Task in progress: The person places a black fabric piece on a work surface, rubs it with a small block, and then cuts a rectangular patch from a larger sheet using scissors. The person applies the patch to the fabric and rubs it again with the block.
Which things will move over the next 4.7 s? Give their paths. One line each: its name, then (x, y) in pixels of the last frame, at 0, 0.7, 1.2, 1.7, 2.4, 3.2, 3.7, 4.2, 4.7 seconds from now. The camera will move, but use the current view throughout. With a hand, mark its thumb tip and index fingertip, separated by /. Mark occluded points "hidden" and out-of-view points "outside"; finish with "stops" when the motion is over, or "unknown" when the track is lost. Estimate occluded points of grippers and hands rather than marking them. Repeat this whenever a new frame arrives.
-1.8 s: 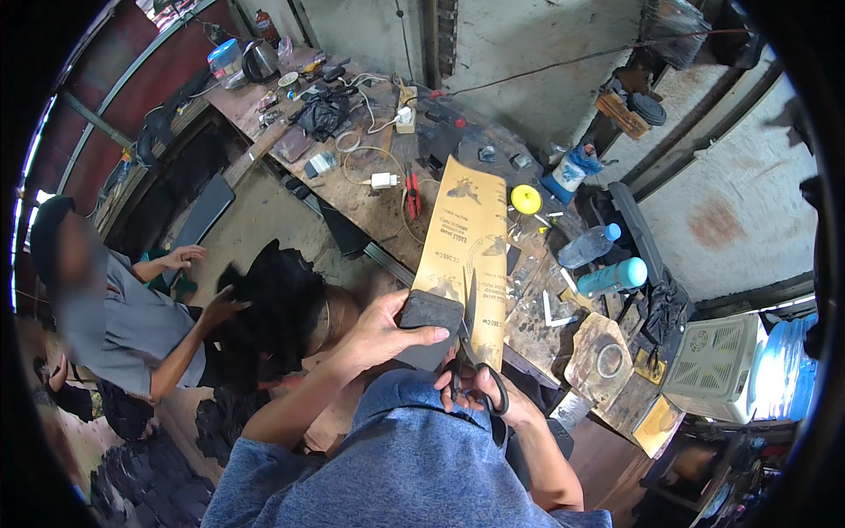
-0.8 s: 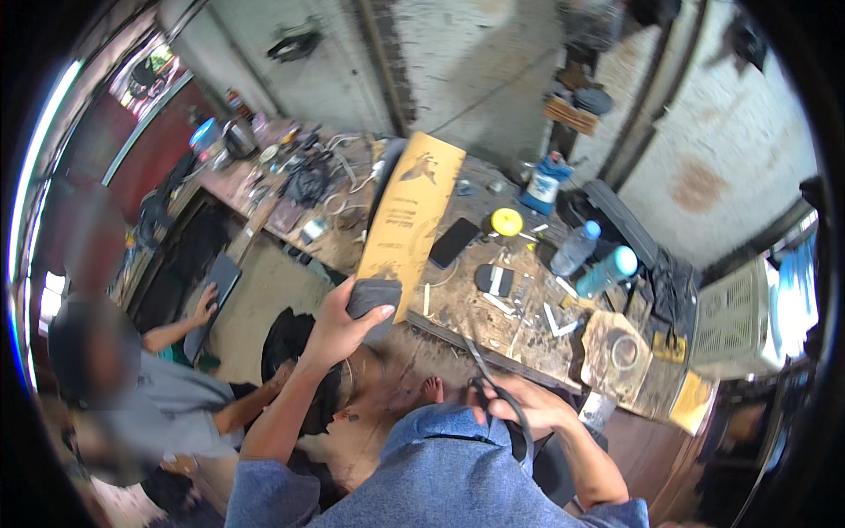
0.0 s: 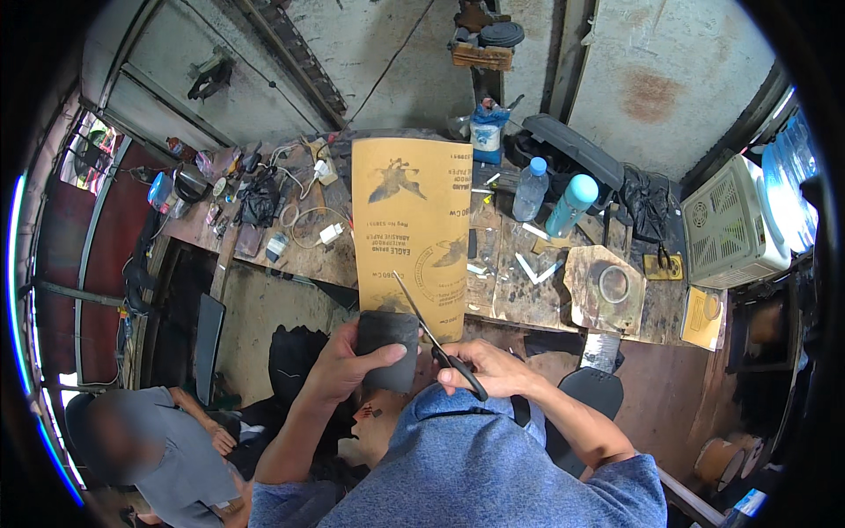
dark gray sanding block: (388, 350) (391, 353) (390, 345) (399, 348) (414, 341) (422, 344) (428, 337) (431, 271) (428, 271)
sandpaper sheet with yellow backing: (412, 235) (460, 247) (482, 252) (495, 266) (490, 283) (502, 290) (503, 296) (492, 260) (489, 267)
large black-handled scissors: (438, 348) (455, 354) (460, 354) (469, 355) (473, 354) (476, 350) (481, 344) (474, 296) (473, 293)
left hand: (400, 349)/(404, 324) (408, 358)/(415, 333) (409, 359)/(417, 332) (418, 364)/(427, 341) (427, 359)/(434, 330) (436, 362)/(448, 336) (439, 354)/(449, 326) (431, 272)/(431, 258) (428, 268)/(427, 257)
right hand: (435, 375)/(444, 380) (463, 373)/(474, 390) (475, 378)/(469, 391) (486, 385)/(481, 389) (482, 385)/(484, 388) (488, 386)/(479, 382) (490, 371)/(486, 375) (465, 310)/(467, 325) (477, 304)/(467, 331)

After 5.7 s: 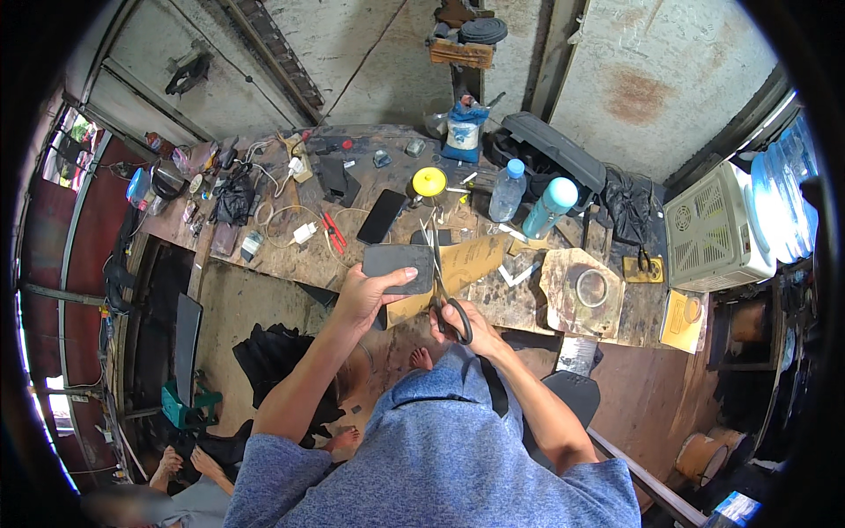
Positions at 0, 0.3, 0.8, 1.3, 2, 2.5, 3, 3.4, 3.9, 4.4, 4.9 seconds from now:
dark gray sanding block: (397, 269) (395, 266) (394, 272) (393, 259) (371, 258) (366, 257) (372, 264) (348, 270) (328, 276) (338, 264) (361, 252)
sandpaper sheet with yellow backing: (457, 268) (457, 268) (456, 269) (451, 259) (456, 272) (456, 272) (456, 272) (462, 264) (456, 275) (458, 283) (471, 307)
large black-handled scissors: (440, 293) (437, 290) (436, 291) (437, 281) (447, 267) (451, 261) (446, 285) (432, 280) (450, 280) (471, 242) (463, 247)
left hand: (409, 272)/(404, 256) (406, 268)/(403, 254) (403, 274)/(404, 260) (401, 269)/(402, 251) (361, 271)/(369, 276) (366, 270)/(365, 270) (365, 279)/(349, 286) (351, 275)/(332, 273) (320, 269)/(336, 256) (346, 260)/(351, 243) (358, 241)/(374, 234)
right hand: (441, 304)/(435, 327) (432, 302)/(436, 322) (436, 308)/(432, 326) (428, 303)/(448, 307) (433, 278)/(452, 267) (438, 283)/(453, 278) (458, 298)/(463, 259) (447, 291)/(453, 259) (469, 287)/(469, 265) (482, 256)/(490, 236) (444, 258)/(478, 246)

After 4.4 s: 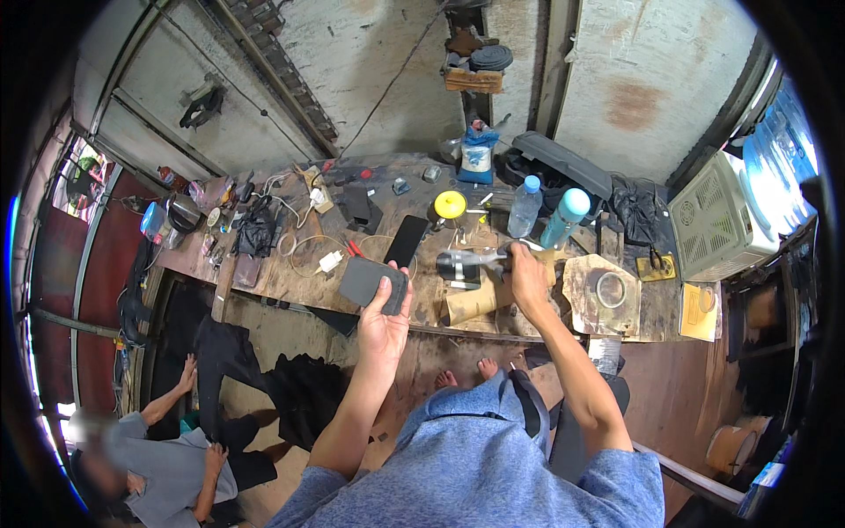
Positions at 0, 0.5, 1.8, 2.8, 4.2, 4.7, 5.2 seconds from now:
dark gray sanding block: (374, 285) (393, 274) (411, 283) (419, 301) (419, 336) (458, 338) (459, 331)
sandpaper sheet with yellow backing: (486, 298) (500, 319) (523, 305) stops
large black-handled scissors: (494, 259) (488, 264) (461, 297) (466, 311) (647, 312) (673, 288) (662, 291)
left hand: (382, 280)/(384, 265) (389, 264)/(404, 256) (410, 279)/(420, 272) (423, 298)/(428, 293) (418, 336)/(427, 338) (458, 341)/(461, 340) (460, 347)/(459, 324)
right hand: (506, 271)/(512, 251) (471, 275)/(501, 261) (454, 324)/(476, 317) (460, 346)/(479, 330) (642, 309)/(646, 314) (672, 289)/(680, 292) (567, 271)/(573, 227)

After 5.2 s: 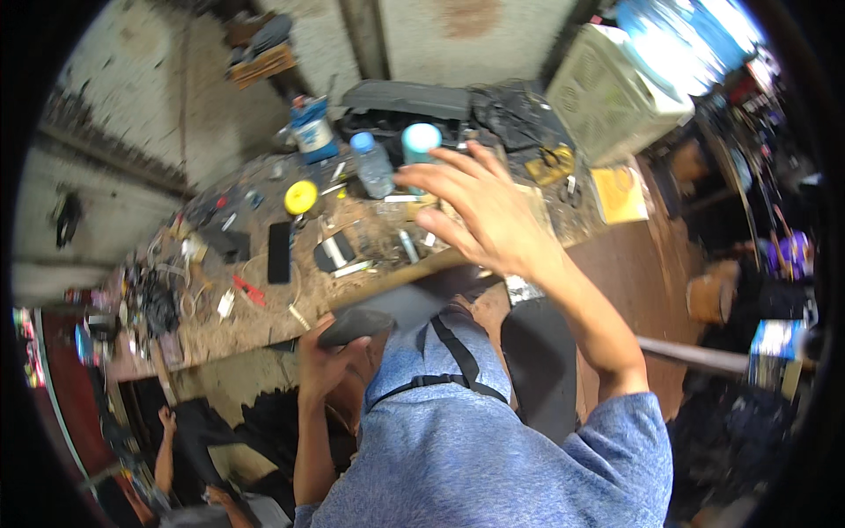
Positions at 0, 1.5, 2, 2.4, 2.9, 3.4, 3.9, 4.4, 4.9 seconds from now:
dark gray sanding block: (354, 327) (342, 270) (362, 339) (357, 367) (321, 389) (273, 378) (258, 397) (257, 403) (235, 390)
red utility knife: (248, 290) (248, 290) (248, 290) (248, 290) (248, 290) (248, 290) (248, 290) (256, 270) (250, 317)
left hand: (362, 342)/(351, 319) (347, 273)/(351, 257) (368, 344)/(367, 335) (363, 368)/(359, 346) (313, 381)/(302, 359) (245, 375)/(249, 360) (245, 395)/(243, 375) (247, 407)/(251, 385) (226, 392)/(222, 377)

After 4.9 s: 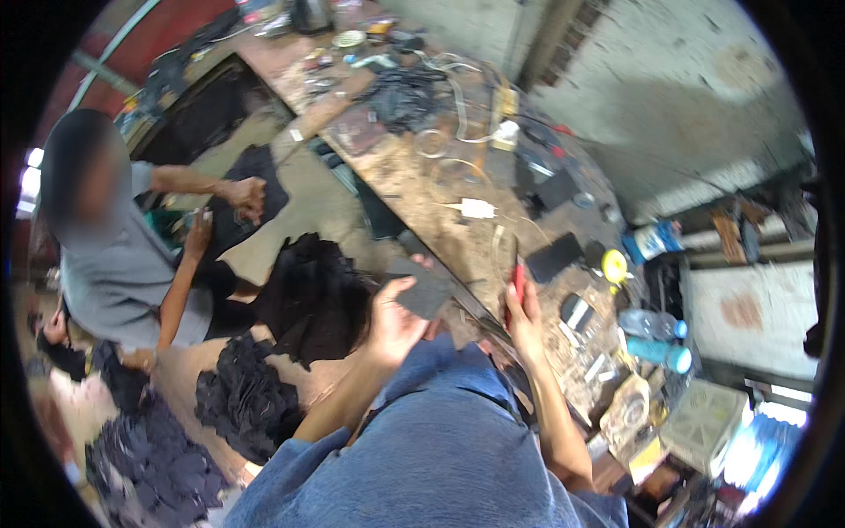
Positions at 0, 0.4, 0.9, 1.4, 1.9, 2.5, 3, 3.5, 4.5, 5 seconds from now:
dark gray sanding block: (417, 289) (448, 271) (473, 275) (472, 266) (471, 261) (485, 264) (492, 261) (513, 273) (532, 272) (536, 278)
red utility knife: (518, 280) (505, 311) (519, 337) (507, 327) (509, 327) (522, 321) (523, 317) (589, 305) (563, 316) (559, 324)
left hand: (410, 279)/(415, 258) (398, 234)/(442, 231) (430, 228)/(461, 235) (443, 231)/(451, 221) (446, 227)/(454, 217) (461, 229)/(467, 210) (468, 229)/(479, 210) (487, 237)/(503, 214) (506, 235)/(528, 213) (510, 242)/(531, 218)
right hand: (511, 284)/(505, 285) (498, 329)/(502, 301) (516, 353)/(526, 328) (497, 347)/(517, 321) (500, 344)/(519, 321) (511, 336)/(531, 313) (512, 331)/(530, 311) (574, 318)/(581, 300) (561, 327)/(551, 333) (558, 331)/(550, 334)

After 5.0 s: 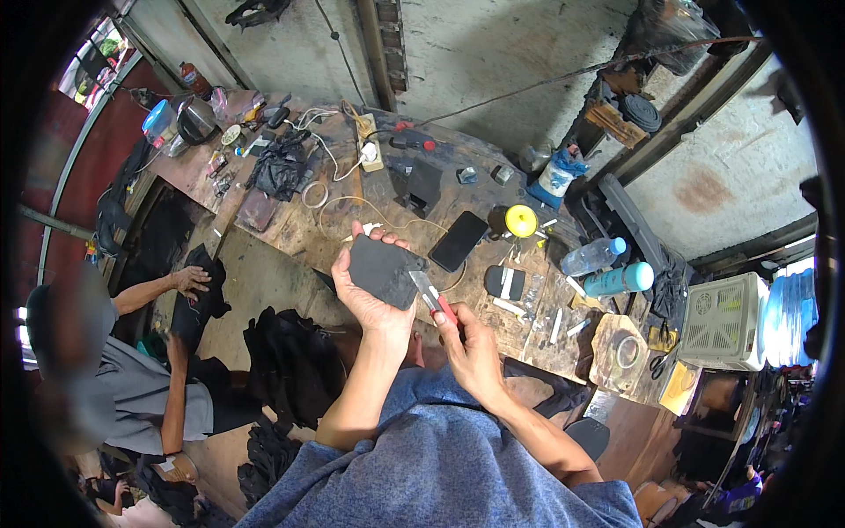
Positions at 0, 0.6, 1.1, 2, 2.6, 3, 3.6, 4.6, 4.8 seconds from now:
dark gray sanding block: (387, 271) (415, 314) (419, 326) (436, 334) (440, 338) (439, 324) (443, 323) (522, 372) (539, 376)
red utility knife: (437, 302) (512, 321) (522, 308) (509, 334) (515, 329) (532, 315) (518, 326) (569, 304) (569, 304)
left hand: (343, 251)/(359, 222) (367, 293)/(402, 282) (430, 324)/(439, 314) (434, 333)/(452, 325) (439, 335)/(457, 329) (426, 312)/(454, 308) (441, 319)/(457, 317) (485, 368)/(505, 373) (506, 367)/(516, 380)
right hand: (441, 308)/(444, 315) (482, 336)/(491, 320) (498, 320)/(498, 308) (490, 345)/(516, 329) (508, 319)/(526, 321) (509, 320)/(508, 324) (493, 331)/(506, 336) (572, 364)/(524, 338) (572, 381)/(553, 361)

